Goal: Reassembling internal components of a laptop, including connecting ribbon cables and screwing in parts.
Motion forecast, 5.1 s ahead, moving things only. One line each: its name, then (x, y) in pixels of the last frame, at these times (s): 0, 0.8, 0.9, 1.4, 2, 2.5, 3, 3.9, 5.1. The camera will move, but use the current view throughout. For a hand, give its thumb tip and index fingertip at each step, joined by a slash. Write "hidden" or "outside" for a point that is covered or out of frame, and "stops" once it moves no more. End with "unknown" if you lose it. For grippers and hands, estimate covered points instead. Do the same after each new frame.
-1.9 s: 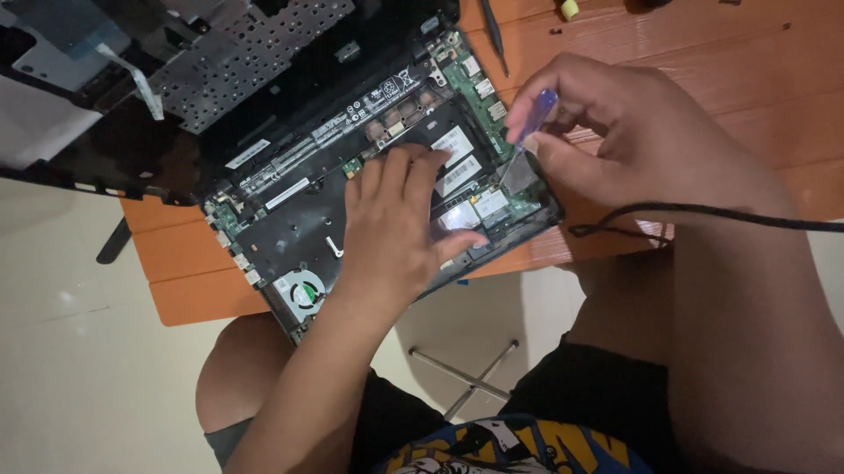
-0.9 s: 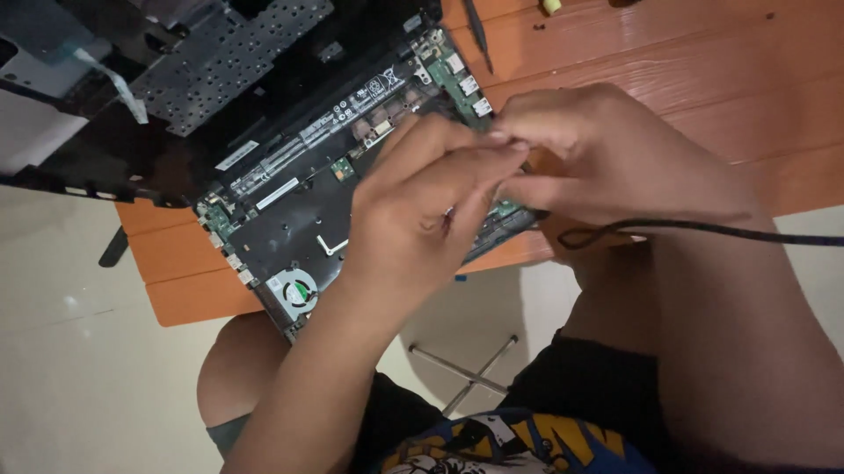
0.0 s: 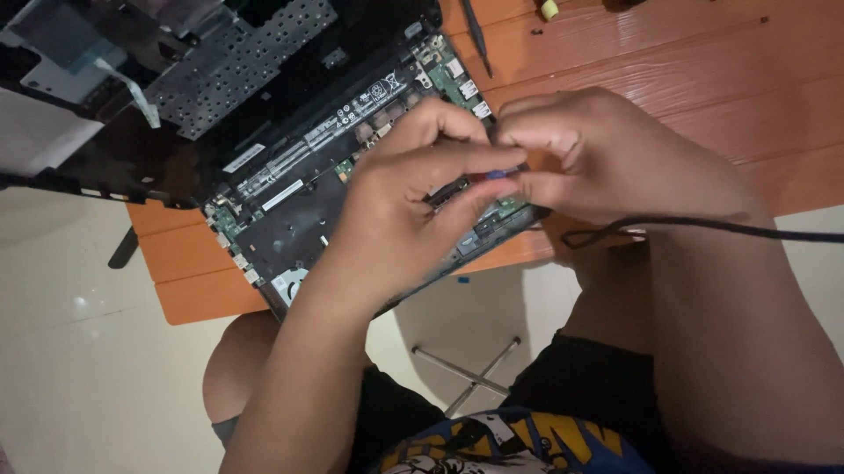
purple-handled screwdriver: (493, 175) (503, 157) (495, 154) (485, 151) (476, 145) (557, 82) (583, 44) (614, 191) (518, 211)
left hand: (507, 178)/(524, 154) (507, 158)/(504, 151) (518, 162)/(488, 157) (481, 245)/(408, 134) (483, 244)/(409, 134) (491, 250)/(427, 140) (491, 255)/(468, 168) (491, 252)/(442, 149) (493, 252)/(441, 146)
right hand: (486, 191)/(546, 186) (488, 173)/(491, 175) (496, 171)/(507, 164) (495, 154)/(448, 130) (465, 118)/(445, 75) outside/(586, 21) outside/(605, 59) (637, 214)/(608, 193) (614, 246)/(616, 252)

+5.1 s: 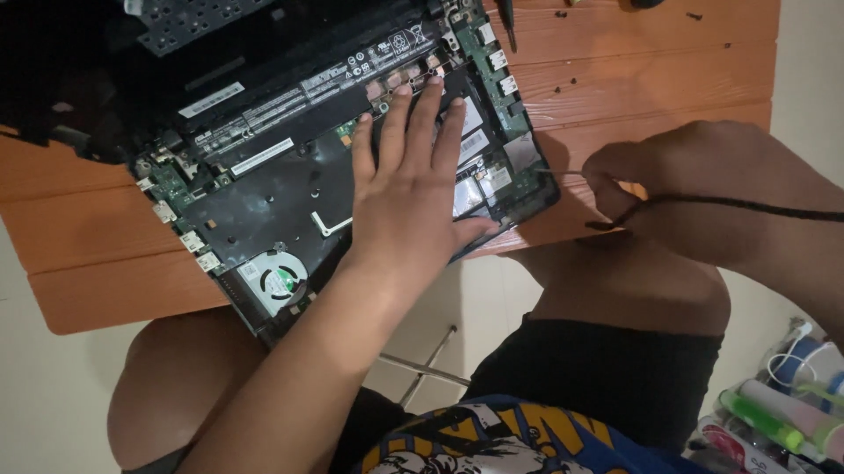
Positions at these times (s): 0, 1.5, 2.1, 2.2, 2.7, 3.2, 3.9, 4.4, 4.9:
purple-handled screwdriver: (575, 172) (560, 173) (663, 69) (654, 82) (617, 92) stops
black precision screwdriver with blue cap: (506, 18) (506, 18) (506, 18) (506, 18) (506, 18) (584, 45) (781, 111) (645, 145) (623, 136)
right hand: (641, 215)/(641, 222) (608, 184)/(605, 166) (698, 99)/(685, 100) (660, 95)/(673, 109) outside/(596, 20) outside (750, 135)/(776, 105) (620, 148)/(633, 138) (599, 142)/(613, 135)

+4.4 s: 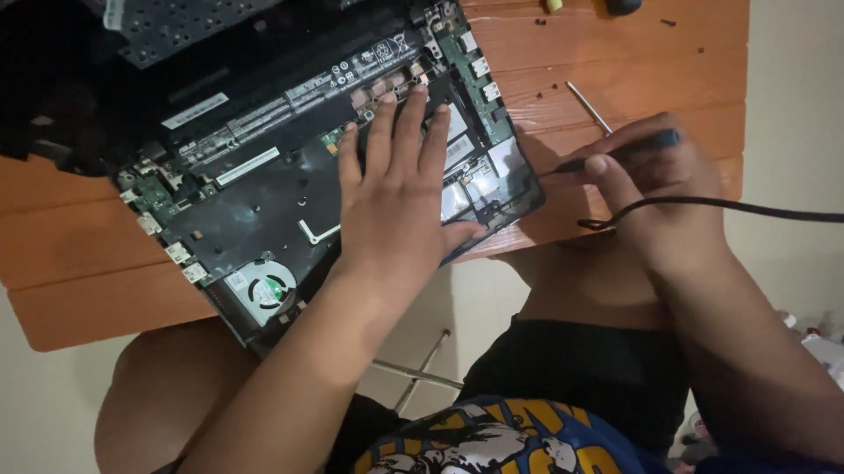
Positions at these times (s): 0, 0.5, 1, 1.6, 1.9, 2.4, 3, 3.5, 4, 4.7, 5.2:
black precision screwdriver with blue cap: (613, 155) (592, 147) (583, 152) (552, 174) (560, 168) (563, 168) (581, 152) (595, 149) (596, 140) (597, 149) (597, 137)
left hand: (482, 228)/(442, 110) (482, 227)/(442, 110) (483, 227)/(442, 110) (482, 229)/(441, 110) (482, 228)/(441, 109) (481, 228)/(441, 110) (540, 177)/(544, 161) (546, 172)/(546, 159) (540, 159)/(518, 166) (534, 170)/(555, 173) (520, 168)/(534, 172)
right hand: (591, 158)/(603, 148) (572, 153)/(585, 146) (564, 155)/(576, 148) (566, 160)/(578, 138) (573, 166)/(612, 136) (547, 163)/(563, 172) (554, 162)/(557, 159) (543, 156)/(564, 171) (556, 146)/(563, 159) (554, 153)/(530, 145) (552, 143)/(565, 134)

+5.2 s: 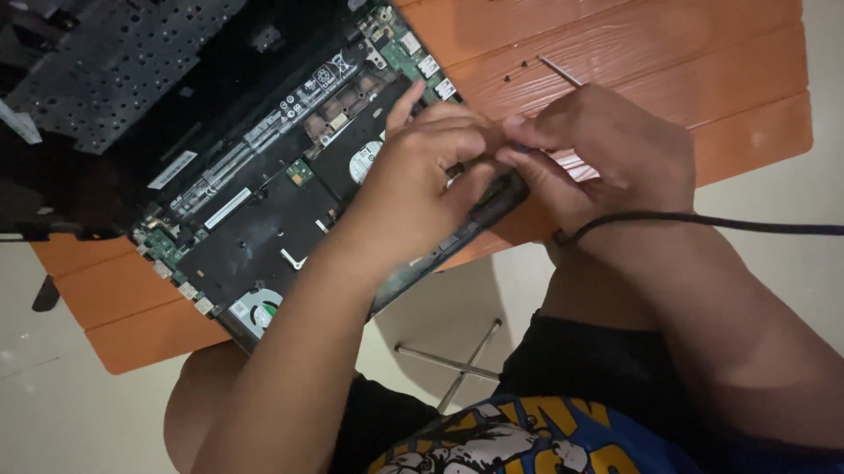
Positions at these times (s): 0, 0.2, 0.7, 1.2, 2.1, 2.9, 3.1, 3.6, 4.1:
black precision screwdriver with blue cap: (514, 147) (510, 163) (494, 159) (486, 175) (484, 160) (488, 162) stops
left hand: (485, 174)/(496, 177) (483, 174)/(506, 171) (492, 164)/(503, 169) (502, 172)/(509, 175) (501, 169)/(505, 169) (495, 168)/(501, 177) (514, 153)/(478, 175) (500, 158)/(498, 158) (504, 162)/(502, 172)
right hand: (500, 147)/(512, 135) (488, 163)/(500, 141) (520, 154)/(489, 122) (519, 177)/(471, 142) (519, 163)/(478, 128) (520, 164)/(479, 127) (527, 159)/(483, 120) stops

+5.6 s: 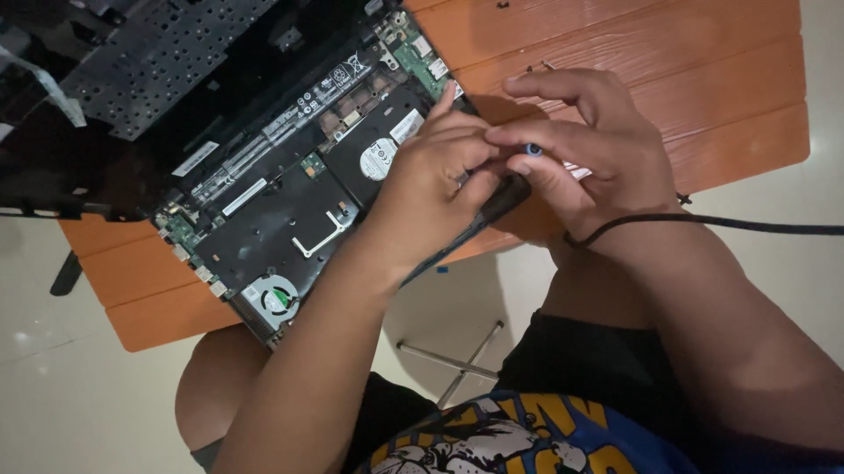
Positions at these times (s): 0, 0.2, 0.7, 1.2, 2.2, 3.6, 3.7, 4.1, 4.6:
black precision screwdriver with blue cap: (520, 151) (516, 149) (514, 150) (509, 149) (534, 135) (541, 132) (539, 133) (539, 134) (602, 102)
left hand: (500, 159)/(503, 172) (508, 154)/(494, 166) (500, 156)/(490, 163) (514, 155)/(487, 167) (533, 189)/(518, 130) (486, 212)/(462, 140) (485, 214)/(461, 142) (474, 206)/(447, 140) (465, 192)/(488, 187)
right hand: (518, 157)/(494, 135) (515, 153)/(493, 134) (511, 152)/(490, 129) (508, 152)/(485, 127) (520, 133)/(504, 114) (557, 93)/(545, 107) (557, 95)/(543, 107) (558, 98)/(544, 113) (677, 33)/(642, 68)

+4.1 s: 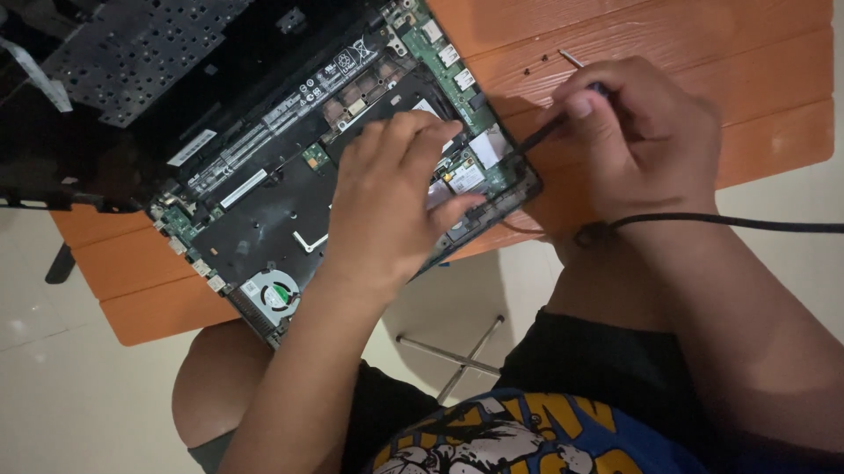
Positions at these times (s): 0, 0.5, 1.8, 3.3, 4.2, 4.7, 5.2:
black precision screwdriver with blue cap: (554, 125) (622, 92) (544, 130) (527, 149) (527, 145) (504, 119) (284, 146)
left hand: (480, 200)/(454, 130) (471, 185)/(495, 180) (479, 154)/(498, 153) (515, 163)/(534, 152) (527, 161)/(500, 156) (513, 139)/(515, 127) (301, 152)/(301, 160)
right hand: (577, 86)/(559, 102) (710, 17)/(667, 55) (569, 87)/(556, 108) (523, 152)/(514, 124) (520, 149)/(506, 124) (645, 47)/(604, 36) (504, 164)/(511, 160)

